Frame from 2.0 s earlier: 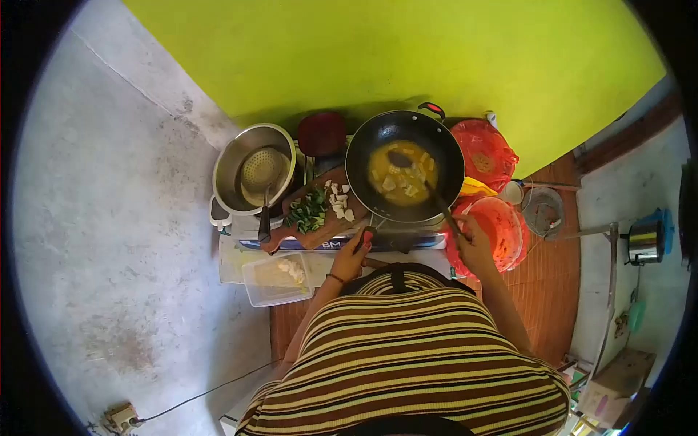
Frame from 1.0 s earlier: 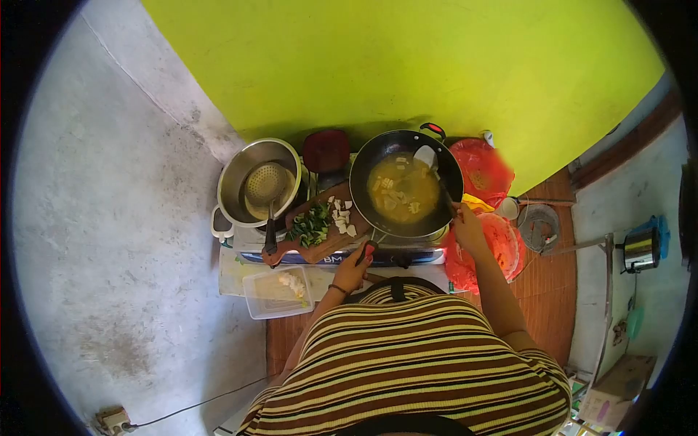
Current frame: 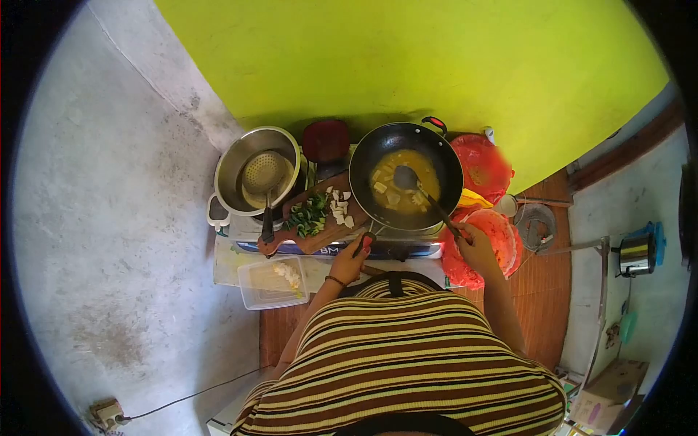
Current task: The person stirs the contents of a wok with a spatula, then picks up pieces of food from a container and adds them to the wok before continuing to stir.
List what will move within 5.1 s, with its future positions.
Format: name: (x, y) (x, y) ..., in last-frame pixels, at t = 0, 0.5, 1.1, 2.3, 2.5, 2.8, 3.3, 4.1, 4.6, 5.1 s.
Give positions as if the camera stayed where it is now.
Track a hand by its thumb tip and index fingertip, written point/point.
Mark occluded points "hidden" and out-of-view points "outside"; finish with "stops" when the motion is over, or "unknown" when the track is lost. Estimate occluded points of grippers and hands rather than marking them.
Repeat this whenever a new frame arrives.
metal spatula with dark handle: (431, 201) (433, 199) (433, 184) (451, 197) (445, 202) (444, 206) (456, 205) (423, 200) (421, 204) (427, 181)
left hand: (367, 251)/(363, 233) (367, 251)/(363, 233) (368, 250)/(365, 234) (370, 255)/(364, 258) (371, 255)/(362, 262) (371, 255)/(362, 262) (369, 256)/(362, 263) (369, 248)/(364, 259) (373, 252)/(369, 261) (368, 252)/(369, 259)
right hand: (458, 237)/(453, 223) (462, 237)/(456, 223) (454, 224)/(454, 210) (470, 233)/(467, 222) (466, 241)/(462, 229) (467, 245)/(462, 232) (476, 244)/(472, 232) (446, 239)/(443, 224) (444, 241)/(441, 226) (443, 214)/(441, 205)

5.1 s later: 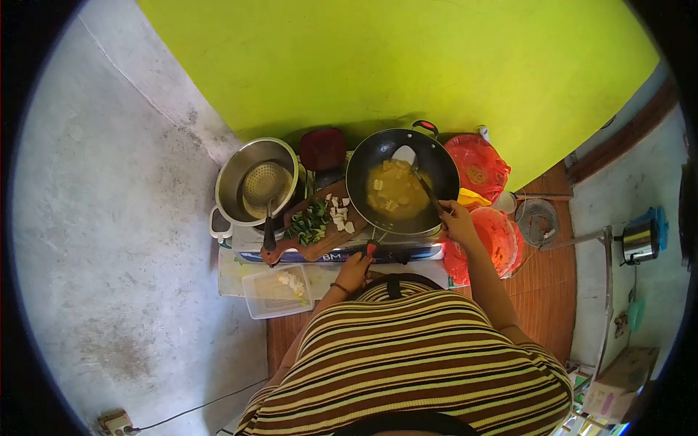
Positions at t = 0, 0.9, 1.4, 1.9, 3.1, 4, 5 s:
metal spatula with dark handle: (423, 183) (409, 202) (441, 193) (439, 191) (440, 190) (426, 226) (450, 186)
right hand: (441, 214)/(438, 205) (439, 240)/(434, 226) (457, 226)/(455, 216) (463, 228)/(459, 216) (463, 231)/(460, 217) (468, 260)/(460, 243) (467, 222)/(467, 207)

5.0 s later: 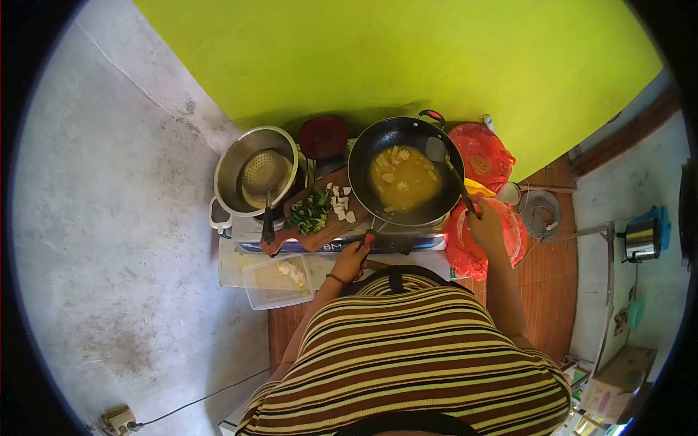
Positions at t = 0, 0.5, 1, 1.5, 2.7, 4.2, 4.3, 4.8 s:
metal spatula with dark handle: (454, 177) (413, 188) (445, 182) (433, 184) (435, 178) (445, 190) (436, 198) (418, 207)
right hand: (471, 213)/(471, 198) (438, 208)/(431, 199) (463, 220)/(461, 204) (456, 226)/(452, 214) (449, 212)/(447, 200) (461, 229)/(459, 218) (456, 231)/(452, 219) (449, 247)/(445, 230)

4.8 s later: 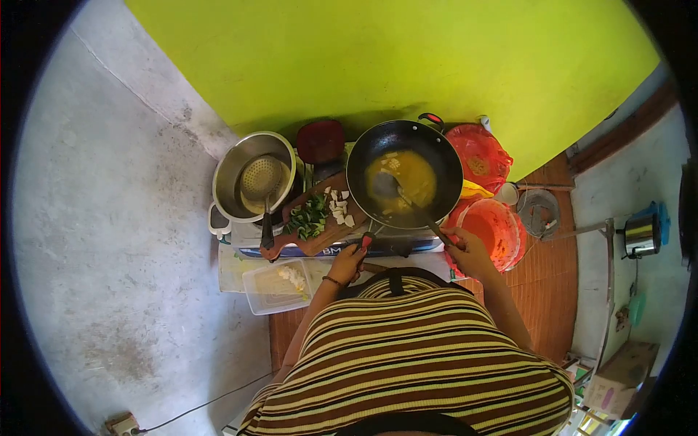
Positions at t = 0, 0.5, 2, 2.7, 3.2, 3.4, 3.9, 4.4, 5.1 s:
metal spatula with dark handle: (417, 210) (434, 187) (450, 187) (443, 183) (455, 176) (455, 177) (449, 179) (447, 177) (418, 191)
right hand: (448, 249)/(444, 232) (455, 234)/(453, 216) (468, 228)/(467, 212) (465, 228)/(463, 211) (472, 221)/(471, 205) (469, 221)/(470, 206) (465, 221)/(464, 205) (462, 215)/(461, 198) (435, 235)/(431, 215)

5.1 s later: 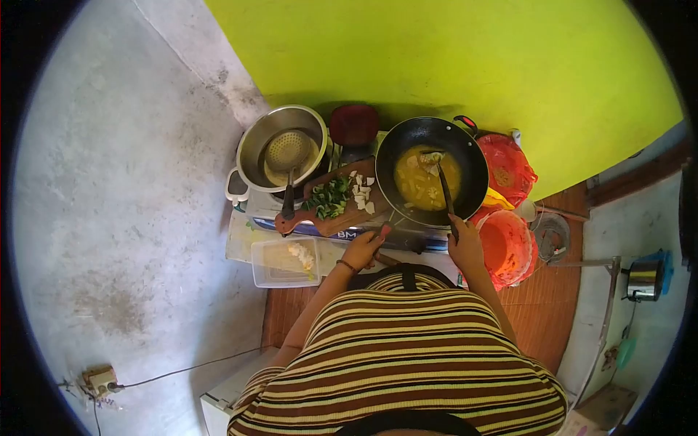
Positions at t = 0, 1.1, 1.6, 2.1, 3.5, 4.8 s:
left hand: (382, 237)/(380, 244) (333, 257)/(328, 243) (305, 264)/(301, 255) (351, 243)/(346, 234) (373, 255)/(362, 238) (374, 256)/(366, 239)
right hand: (453, 236)/(453, 215) (350, 253)/(346, 251) (343, 262)/(336, 260) (372, 258)/(372, 254) (417, 254)/(416, 254) (417, 255)/(417, 254)

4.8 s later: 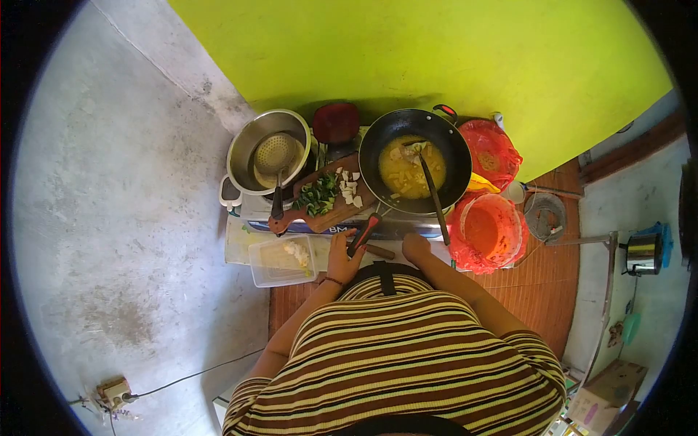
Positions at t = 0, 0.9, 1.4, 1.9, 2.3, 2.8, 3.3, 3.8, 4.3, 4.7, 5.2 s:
metal spatula with dark handle: (431, 185) (431, 185) (431, 185) (431, 185) (436, 183) (458, 172) (426, 180) (462, 169) (453, 193) (437, 191) (434, 205)
left hand: (363, 247)/(354, 231) (363, 248)/(355, 234) (363, 248)/(355, 234) (362, 247)/(354, 230) (371, 243)/(363, 225) (369, 238)/(366, 223) (369, 238)/(366, 225) (371, 237)/(362, 226) (372, 236)/(366, 245) stops
right hand: (407, 243)/(408, 243) (407, 243)/(408, 242) (407, 242)/(408, 242) (401, 243)/(408, 240) (446, 220)/(447, 207) (465, 212)/(467, 194) (448, 210)/(442, 196) (473, 205)/(473, 190) (467, 229)/(465, 215) (462, 231)/(458, 211) (457, 242)/(456, 225)

